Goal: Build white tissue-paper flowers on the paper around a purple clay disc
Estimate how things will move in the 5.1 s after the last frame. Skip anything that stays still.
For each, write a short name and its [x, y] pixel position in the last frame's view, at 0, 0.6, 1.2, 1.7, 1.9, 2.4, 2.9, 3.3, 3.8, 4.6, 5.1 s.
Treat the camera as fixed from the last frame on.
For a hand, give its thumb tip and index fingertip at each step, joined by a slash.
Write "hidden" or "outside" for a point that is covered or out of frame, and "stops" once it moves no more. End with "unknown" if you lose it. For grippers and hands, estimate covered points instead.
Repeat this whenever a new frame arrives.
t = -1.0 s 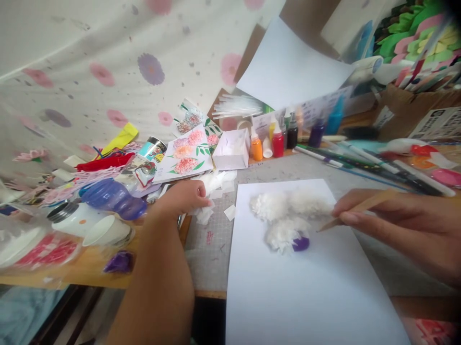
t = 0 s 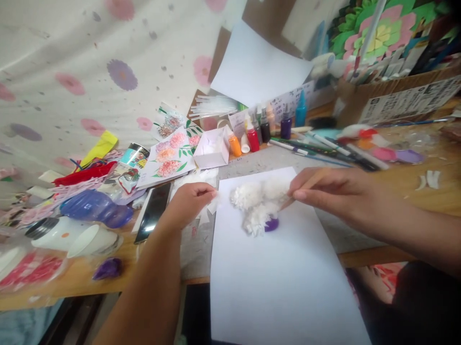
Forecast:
wooden sculpting stick: [300, 190] [304, 205] [296, 227] [277, 218] [277, 215] [288, 205] [293, 212] [282, 217] [285, 210] [282, 222] [295, 206]
white tissue square: [213, 204] [268, 237] [266, 227] [261, 226] [265, 224] hidden hidden hidden hidden hidden hidden
white tissue square: hidden hidden hidden hidden hidden [203, 215] [202, 211] [244, 221] [270, 222] [264, 225] hidden
left hand: [216, 193]/[215, 198] [264, 234]/[263, 241] [259, 229]/[259, 235] [253, 226]/[255, 230] [224, 219]/[224, 220] [209, 222]/[202, 209] [198, 207]/[198, 208] [235, 224]/[232, 227] [262, 230]/[268, 235] [256, 227]/[259, 230] [227, 226]/[221, 214]
right hand: [293, 197]/[293, 206] [291, 213]/[297, 222] [283, 234]/[275, 237] [271, 222]/[270, 229] [269, 217]/[270, 225] [279, 204]/[288, 216] [284, 220]/[290, 232] [277, 222]/[277, 230] [279, 212]/[279, 220] [274, 227]/[268, 232] [287, 208]/[292, 219]

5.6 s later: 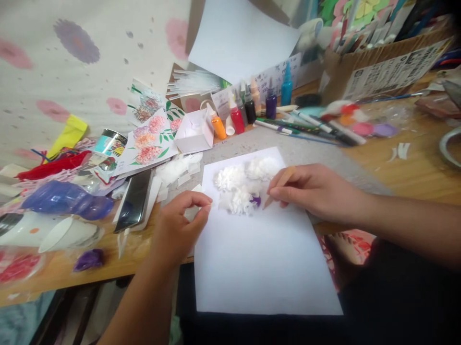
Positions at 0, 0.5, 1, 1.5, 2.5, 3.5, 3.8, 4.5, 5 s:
wooden sculpting stick: [279, 186] [270, 193] [268, 190] [261, 191] [263, 198] [267, 189] [268, 190] [266, 187] [279, 191]
white tissue square: [215, 204] [260, 239] [259, 236] [250, 199] [246, 206] hidden hidden hidden hidden
white tissue square: hidden hidden hidden hidden hidden [224, 200] [225, 203] [264, 225] [260, 205]
left hand: [206, 206]/[207, 208] [253, 229]/[257, 235] [251, 229]/[257, 235] [244, 209]/[249, 214] [235, 209]/[238, 210] [189, 194]/[191, 196] [220, 210]/[223, 199] [254, 226]/[257, 231] [246, 211]/[251, 214]
right hand: [270, 192]/[275, 202] [260, 203]/[259, 208] [262, 197]/[262, 204] [256, 192]/[256, 198] [257, 204]/[251, 207] [260, 194]/[260, 202] [261, 196]/[260, 202] [258, 197]/[258, 203] [272, 198]/[273, 206]

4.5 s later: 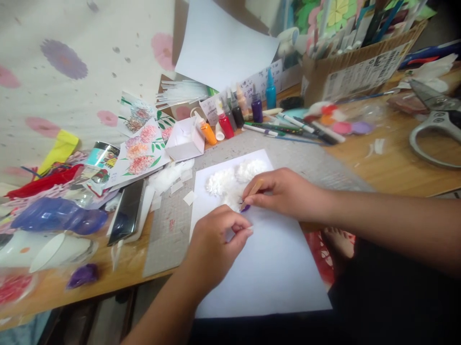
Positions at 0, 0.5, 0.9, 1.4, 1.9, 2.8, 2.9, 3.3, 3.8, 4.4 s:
wooden sculpting stick: [254, 191] [264, 194] [259, 197] [263, 188] [259, 186] [257, 168] [256, 167] [257, 157] [264, 137] [253, 144]
white tissue square: [249, 228] [247, 208] [241, 211] hidden hidden hidden hidden hidden hidden hidden
white tissue square: [189, 197] [189, 197] [189, 197] [189, 197] [188, 199] [190, 194] [192, 200] [206, 190] [227, 179] [219, 181]
left hand: [244, 229]/[247, 234] [238, 214]/[242, 217] [237, 216]/[239, 213] [218, 218]/[219, 218] [190, 203]/[190, 199] [191, 197]/[191, 198] [193, 201]/[193, 197] [200, 189]/[200, 193] [229, 176]/[225, 178] [228, 184]/[226, 184]
right hand: [246, 201]/[246, 207] [258, 201]/[259, 208] [253, 204]/[248, 208] [254, 194]/[255, 201] [252, 189]/[255, 199] [247, 173]/[256, 186] [244, 171]/[255, 186] [246, 164]/[252, 177] [262, 144]/[255, 150] [251, 151]/[244, 159]

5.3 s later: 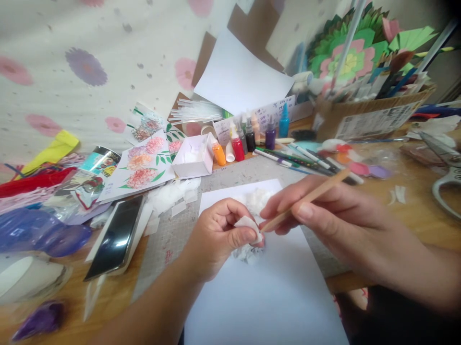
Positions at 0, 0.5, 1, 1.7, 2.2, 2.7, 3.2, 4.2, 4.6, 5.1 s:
wooden sculpting stick: [305, 200] [302, 206] [299, 204] [285, 226] [288, 233] [291, 263] [304, 218] [291, 201] stops
white tissue square: [249, 227] [250, 225] [256, 227] [263, 257] [263, 257] [263, 257] hidden hidden hidden hidden
white tissue square: hidden hidden hidden [231, 226] [233, 215] [235, 213] [256, 222] [256, 236] [257, 233] [254, 238]
left hand: [261, 234]/[250, 226] [263, 234]/[247, 223] [255, 228]/[251, 236] [230, 229]/[225, 235] [228, 219]/[223, 224] [230, 214]/[226, 220] [249, 225]/[244, 229] [257, 239]/[244, 225] [257, 229]/[244, 230] [254, 228]/[240, 227]
right hand: [292, 209]/[291, 232] [285, 217]/[282, 231] [282, 214]/[282, 227] [273, 235]/[280, 249] [278, 243]/[280, 252] [280, 260]/[268, 264] [289, 224]/[280, 232] [282, 205]/[281, 215] [278, 212]/[279, 222] [280, 211]/[273, 216]

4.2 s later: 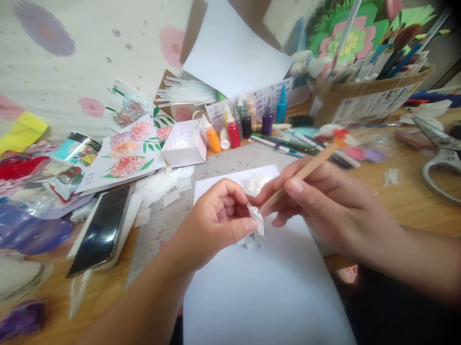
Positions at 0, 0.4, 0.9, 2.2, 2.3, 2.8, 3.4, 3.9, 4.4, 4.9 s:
wooden sculpting stick: [299, 178] [296, 182] [299, 180] [307, 186] [307, 195] [312, 172] [300, 185] [301, 180] [284, 192] [268, 216]
white tissue square: [256, 219] [257, 218] [254, 223] [256, 206] [262, 212] [266, 209] [273, 222] [273, 216] [265, 227] [251, 234]
white tissue square: hidden hidden hidden hidden hidden [253, 225] [255, 223] [244, 241] [242, 250] [239, 251]
left hand: [258, 223]/[244, 209] [257, 213]/[244, 215] [254, 212]/[239, 213] [263, 213]/[256, 217] [257, 207]/[253, 216] [252, 218]/[243, 226] [250, 218]/[248, 225] [234, 242]/[230, 251] [226, 248]/[228, 257] [222, 254]/[228, 265]
right hand: [288, 184]/[286, 195] [284, 191]/[284, 203] [286, 190]/[278, 197] [283, 198]/[278, 206] [280, 205]/[279, 215] [302, 175]/[296, 189] [283, 192]/[280, 204] [289, 183]/[281, 192] [272, 194]/[272, 206] [260, 225]/[266, 238]

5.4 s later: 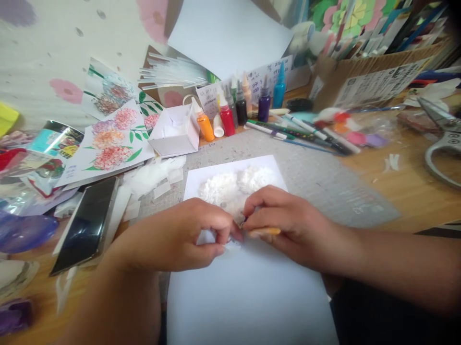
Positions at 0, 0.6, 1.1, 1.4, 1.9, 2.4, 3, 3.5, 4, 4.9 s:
wooden sculpting stick: [262, 231] [302, 171] [280, 185] [283, 196] [322, 163] [307, 167] [301, 181] [329, 154] [326, 163] [304, 176]
white tissue square: [232, 246] [242, 200] [252, 208] [251, 214] [256, 208] [244, 200] [243, 207] [241, 193] [245, 203] [255, 210]
left hand: [214, 245]/[218, 255] [240, 195]/[231, 208] [236, 201]/[242, 203] [241, 210]/[261, 210] [239, 201]/[242, 204] [245, 208]/[241, 202] [247, 209]/[244, 210] [240, 197]/[243, 197] [241, 206]/[242, 212] [241, 214]/[246, 216]
right hand: [253, 229]/[248, 237] [287, 187]/[281, 197] [265, 193]/[265, 202] [273, 206]/[282, 217] [307, 178]/[303, 190] [291, 180]/[289, 196] [274, 204]/[276, 214] [308, 174]/[304, 182] [302, 175]/[286, 184] [276, 186]/[263, 199]

